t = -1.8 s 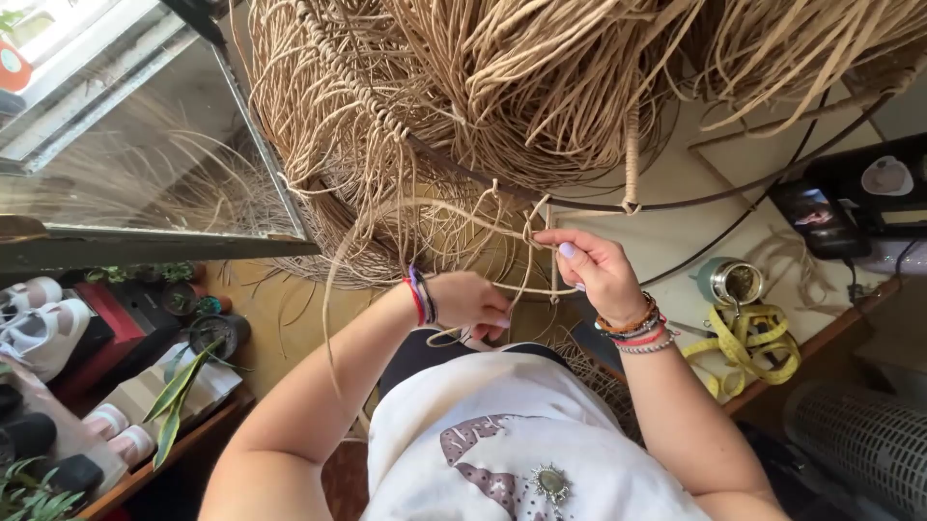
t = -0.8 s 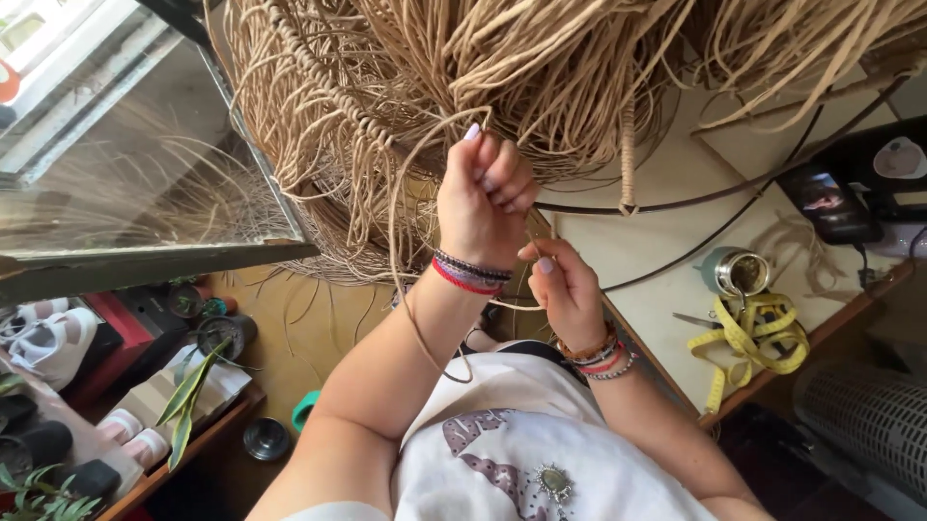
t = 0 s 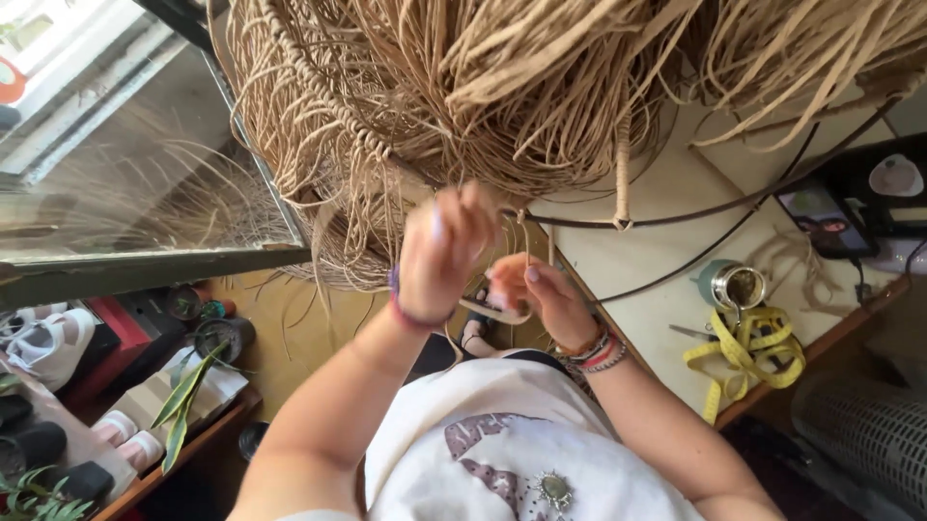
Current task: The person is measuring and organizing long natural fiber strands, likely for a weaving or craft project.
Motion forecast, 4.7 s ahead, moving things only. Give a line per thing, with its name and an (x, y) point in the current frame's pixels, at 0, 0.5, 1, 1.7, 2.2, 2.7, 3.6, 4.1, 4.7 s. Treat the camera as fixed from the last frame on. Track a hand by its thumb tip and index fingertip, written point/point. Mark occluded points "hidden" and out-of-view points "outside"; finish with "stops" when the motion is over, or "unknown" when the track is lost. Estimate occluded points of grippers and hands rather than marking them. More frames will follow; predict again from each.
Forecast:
tan fiber strand: (514, 239) (513, 217) (516, 235) (435, 189) (372, 169) (375, 190) hidden hidden hidden
left hand: (449, 221)/(465, 251) (502, 232)/(528, 211) (503, 221)/(523, 246) (436, 213)/(457, 201) (363, 190)/(381, 208) (346, 238)/(336, 245) outside outside outside
right hand: (527, 268)/(493, 274) (473, 315)/(477, 335) (538, 219)/(525, 197) (447, 161)/(449, 157) (368, 106)/(386, 113) (403, 113)/(400, 88) outside outside outside

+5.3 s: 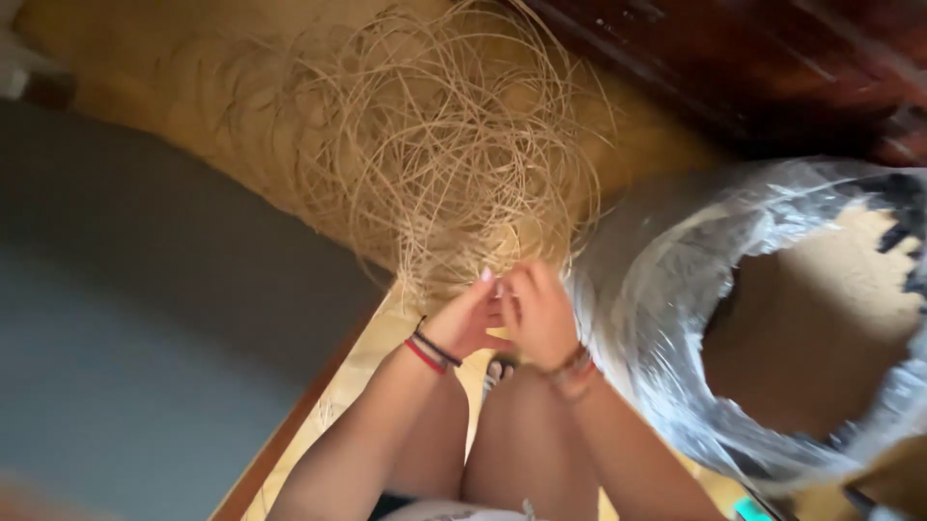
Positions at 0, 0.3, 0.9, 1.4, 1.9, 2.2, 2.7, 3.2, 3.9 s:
tan fiber strand: (504, 278) (487, 471) outside outside outside outside outside outside outside
left hand: (487, 268)/(518, 282) (492, 333)/(521, 336) outside outside outside outside outside outside outside
right hand: (504, 292)/(504, 287) outside outside outside outside outside outside outside outside

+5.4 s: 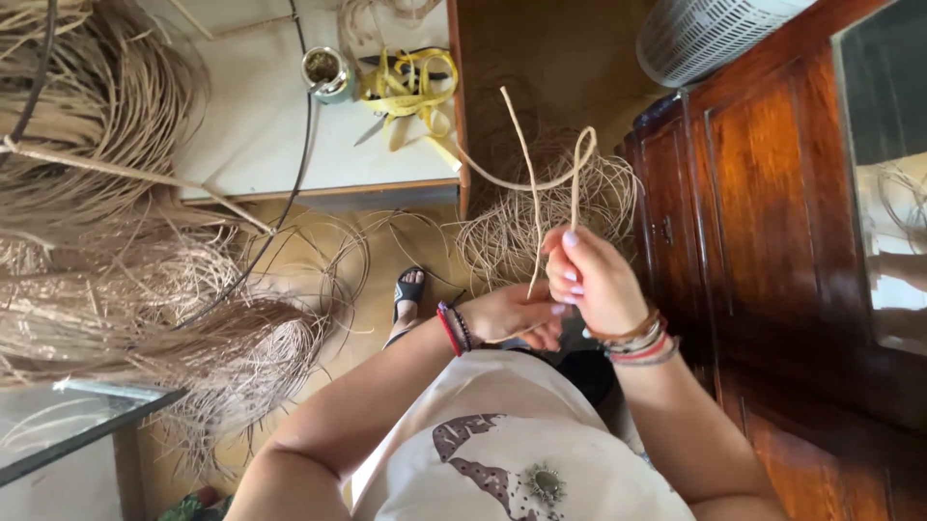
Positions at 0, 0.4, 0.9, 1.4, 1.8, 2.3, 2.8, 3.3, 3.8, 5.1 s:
tan fiber strand: (574, 217) (510, 238) (561, 245) (554, 241) (514, 239) (569, 281) (541, 268) (531, 271) (522, 267) (282, 331)
left hand: (557, 307)/(562, 312) (507, 207)/(540, 204) (574, 303)/(570, 329) (546, 261)/(559, 228) (514, 219)/(537, 249) (524, 243)/(554, 210) (501, 230)/(545, 208) (490, 224)/(541, 237) (506, 265)/(504, 258) (302, 363)/(252, 315)
right hand: (570, 234)/(543, 240) (546, 320)/(551, 329) (568, 224)/(539, 228) (549, 248)/(545, 250) (554, 290)/(540, 273) (585, 235)/(569, 240) (542, 276)/(533, 297) (552, 280)/(541, 288) (534, 267)/(532, 271) (299, 335)/(299, 337)

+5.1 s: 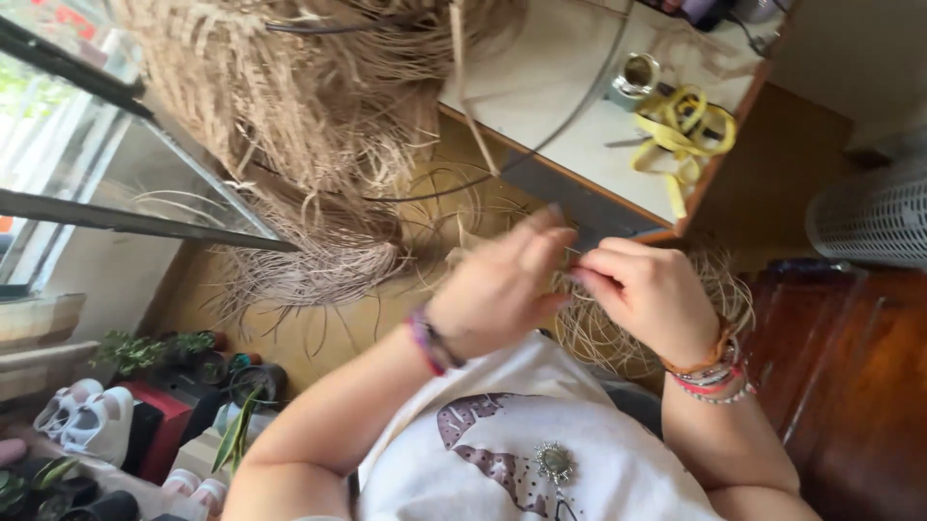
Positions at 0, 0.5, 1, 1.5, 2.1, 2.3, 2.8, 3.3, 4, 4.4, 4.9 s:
tan fiber strand: (571, 260) (537, 245) (525, 234) (522, 228) (512, 244) (511, 235) (510, 218) (496, 174) (499, 142) (432, 36) (481, 76)
left hand: (567, 298)/(566, 232) (448, 297)/(462, 212) (420, 267)/(428, 250) (411, 265)/(406, 265) (459, 300)/(466, 209) (499, 270)/(506, 238) (516, 253)/(511, 180) (438, 186)/(443, 186) (451, 182)/(463, 169) (515, 142)/(514, 118) (487, 92)/(460, 68)
right hand: (579, 273)/(575, 274) (592, 246)/(583, 251) (578, 243)/(579, 239) (577, 228)/(573, 230) (535, 241)/(537, 245) (502, 247)/(506, 250) (510, 229)/(519, 231) (549, 161)/(551, 177) (549, 107)/(539, 110) (502, 20)/outside (497, 53)/(488, 3)

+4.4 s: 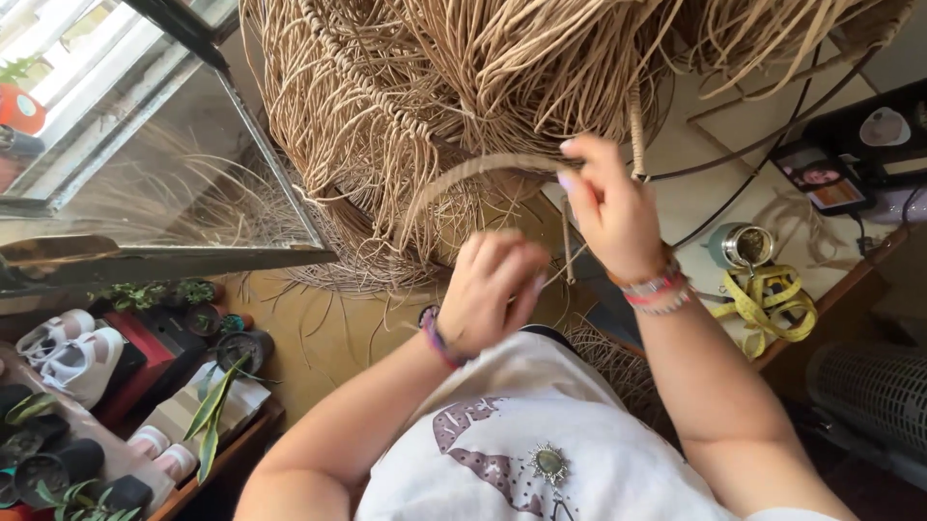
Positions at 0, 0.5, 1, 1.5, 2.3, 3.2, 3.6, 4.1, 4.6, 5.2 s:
tan fiber strand: (500, 162) (534, 196) (561, 218) (550, 217) (532, 215) (539, 228) (550, 224) stops
left hand: (543, 281)/(550, 260) (534, 202)/(517, 174) (565, 223)/(560, 216) (534, 227)/(527, 217) (539, 246)/(529, 246) (521, 295)/(512, 312) (523, 309)/(508, 319) (562, 257)/(550, 281) (524, 325)/(505, 330) (491, 314)/(501, 311)
right hand: (569, 172)/(564, 150) (555, 191)/(563, 149) (560, 256)/(548, 253) (562, 235)/(557, 230) (554, 234)/(544, 230) (576, 228)/(572, 226) (578, 233)/(574, 232) (569, 242)/(567, 247) stops

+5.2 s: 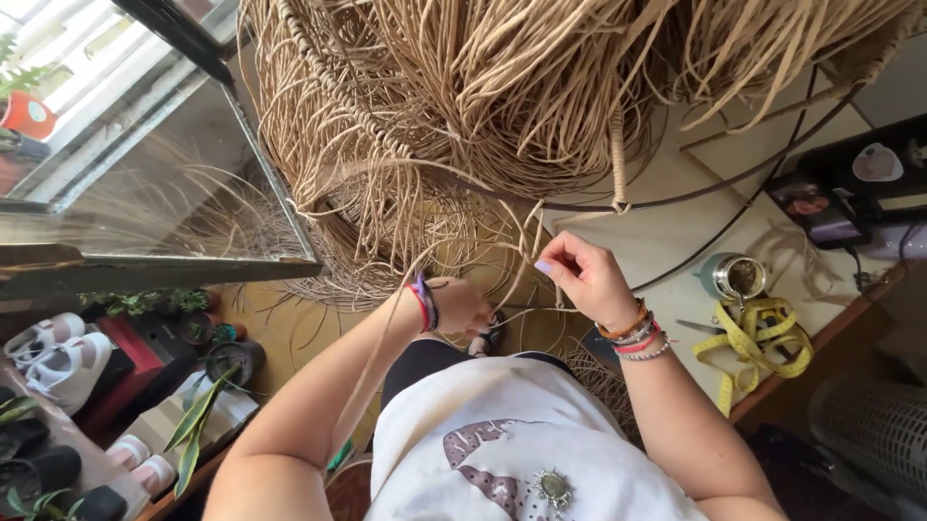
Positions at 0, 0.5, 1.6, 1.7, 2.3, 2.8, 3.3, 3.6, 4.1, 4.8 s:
tan fiber strand: (521, 246) (519, 252) (514, 256) (513, 257) (513, 244) (509, 253) (511, 244) (512, 251) (509, 229) (429, 195)
left hand: (467, 329)/(477, 327) (524, 273)/(513, 296) (502, 323)/(482, 335) (493, 330)/(487, 317) (482, 261)/(516, 256) (418, 142)/(438, 201) (405, 113)/(429, 167) (407, 229)/(443, 271) (513, 218)/(516, 188) (435, 187)/(458, 179)
right hand: (543, 261)/(542, 266) (538, 266)/(539, 274) (536, 265)/(536, 272) (534, 265)/(534, 273) (529, 264)/(526, 270) (536, 263)/(517, 266) (531, 270)/(514, 280) (519, 253)/(481, 246) (485, 294)/(495, 305) (523, 220)/(526, 203)

